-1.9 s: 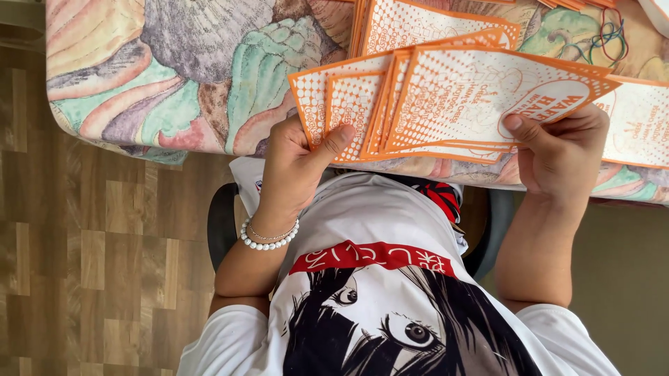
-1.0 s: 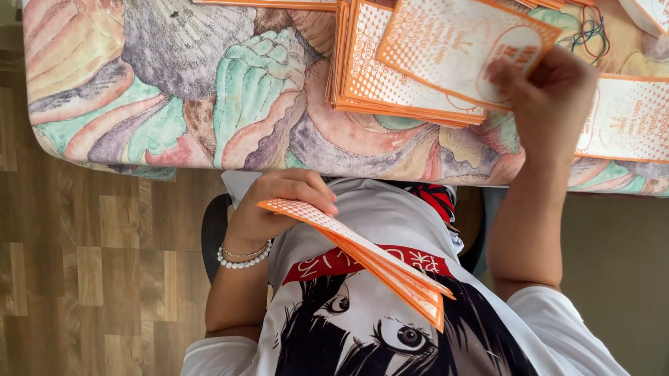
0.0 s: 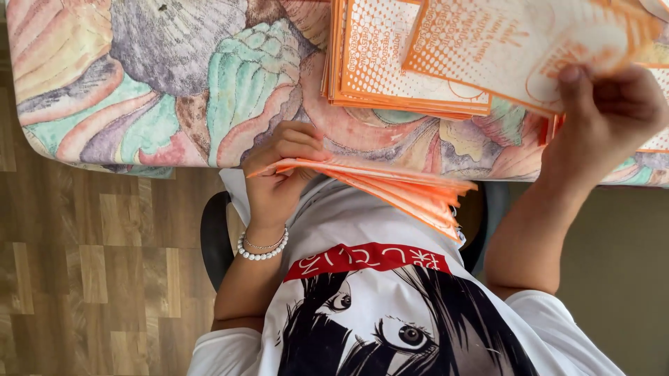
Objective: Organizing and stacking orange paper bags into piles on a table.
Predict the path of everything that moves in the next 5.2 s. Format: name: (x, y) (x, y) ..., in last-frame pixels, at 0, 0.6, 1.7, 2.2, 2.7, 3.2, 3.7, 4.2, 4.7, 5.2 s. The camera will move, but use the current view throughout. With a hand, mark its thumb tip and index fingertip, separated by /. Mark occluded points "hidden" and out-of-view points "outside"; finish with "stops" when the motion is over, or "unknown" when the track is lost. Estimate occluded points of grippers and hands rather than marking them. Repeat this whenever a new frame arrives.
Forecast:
bunch of orange paper bags: (371, 188) (371, 197) (370, 181) (372, 192) (384, 186) (372, 203) (388, 184) (385, 188) stops
orange and white paper bag: (517, 47) (427, 50) (385, 58) hidden hidden hidden hidden hidden hidden hidden
orange and white paper bag: hidden hidden (539, 44) (412, 52) (412, 52) hidden hidden hidden hidden hidden
orange and white paper bag: hidden hidden hidden (428, 167) (469, 34) (412, 52) (412, 52) hidden hidden hidden
orange and white paper bag: hidden hidden hidden hidden hidden (393, 169) (517, 41) (422, 50) (425, 55) (425, 55)
orange and white paper bag: hidden hidden hidden hidden hidden hidden hidden hidden (460, 120) (462, 38)
left hand: (318, 155)/(321, 156) (317, 160)/(320, 160) (326, 167)/(319, 162) (329, 179)/(325, 169) (331, 172)/(332, 163) (318, 172)/(319, 164) (334, 162)/(322, 145) (330, 171)/(311, 137) (324, 171)/(323, 161) (328, 169)/(321, 146)
right hand: (564, 64)/(586, 79) (472, 74)/(519, 30) (570, 82)/(584, 65) (488, 172)/(470, 163) (505, 58)/(529, 15) (500, 183)/(476, 150) (557, 59)/(570, 64) (485, 65)/(511, 33) (531, 126)/(529, 127) (506, 48)/(516, 31)

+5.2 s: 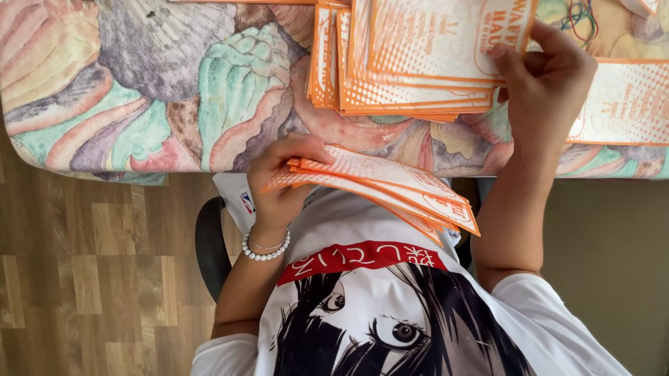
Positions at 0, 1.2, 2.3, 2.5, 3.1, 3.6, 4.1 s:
bunch of orange paper bags: (376, 188) (384, 179) (373, 205) (373, 181) (395, 133) (398, 160) (410, 155)
orange and white paper bag: hidden (467, 35) (400, 54) (400, 54) hidden hidden hidden
orange and white paper bag: hidden hidden (414, 164) (433, 135) (407, 57) stops
left hand: (320, 169)/(312, 147) (328, 159)/(325, 154) (328, 201)/(314, 170) (321, 169)/(314, 160) (328, 138)/(309, 131) (360, 165)/(319, 119) (371, 160)/(336, 113)
right hand: (493, 45)/(501, 28) (529, 37)/(561, 6) (469, 160)/(461, 146) (468, 131)/(476, 124) (499, 196)/(479, 103) (439, 189)/(472, 107) (440, 160)/(455, 113)

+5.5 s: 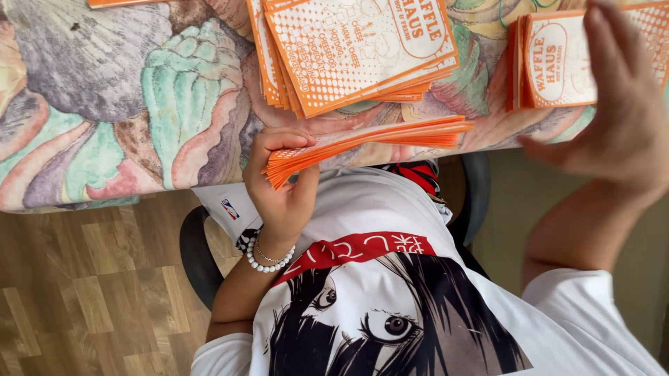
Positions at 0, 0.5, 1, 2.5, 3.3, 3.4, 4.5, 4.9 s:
bunch of orange paper bags: (366, 143) (367, 140) (367, 137) (320, 196) (298, 206) (306, 207) (300, 212) (310, 207)
bunch of orange paper bags: hidden hidden hidden hidden (375, 186) (379, 153) (383, 185) (402, 171)
left hand: (307, 151)/(302, 147) (307, 152)/(300, 146) (307, 152)/(306, 141) (299, 193)/(289, 150) (296, 191)/(276, 176) (294, 193)/(275, 178) stops
right hand: (520, 126)/(587, 11) (570, 115)/(564, 1) unknown

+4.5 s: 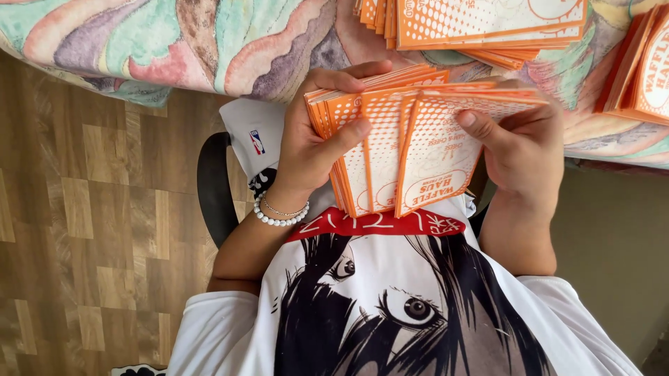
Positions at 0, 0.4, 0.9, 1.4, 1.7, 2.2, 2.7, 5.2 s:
bunch of orange paper bags: (371, 141) (386, 138) (381, 133) (388, 132) (372, 143) (373, 143) (389, 138) (253, 11)
bunch of orange paper bags: (450, 146) (474, 137) (471, 124) (485, 121) (464, 128) (454, 135) (473, 129) outside
left hand: (367, 121)/(356, 95) (370, 121)/(355, 96) (364, 116)/(362, 88) (364, 118)/(361, 96) (361, 121)/(369, 97) (379, 134)/(375, 103) (375, 127)/(377, 97) outside
right hand: (466, 113)/(476, 100) (493, 130)/(515, 95) (491, 121)/(501, 103) (511, 119)/(528, 79) (477, 106)/(485, 90) (470, 117)/(487, 110) (486, 135)/(513, 75) outside

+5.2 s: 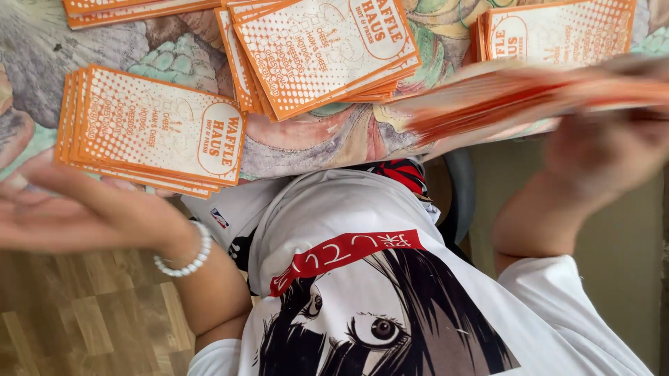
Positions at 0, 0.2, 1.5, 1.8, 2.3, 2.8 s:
bunch of orange paper bags: (523, 99) (426, 162) (442, 115) (402, 199) (391, 193) (385, 199)
left hand: (52, 168)/(23, 164) (366, 214)/(280, 99) (372, 145)/(379, 138) (367, 187)/(365, 191) (348, 190)/(343, 192) (346, 188)/(343, 190)
right hand: (545, 100)/(583, 96) (465, 163)/(458, 141) (450, 178)/(544, 51) (434, 185)/(440, 174) (433, 177)/(429, 166) (472, 149)/(491, 118)

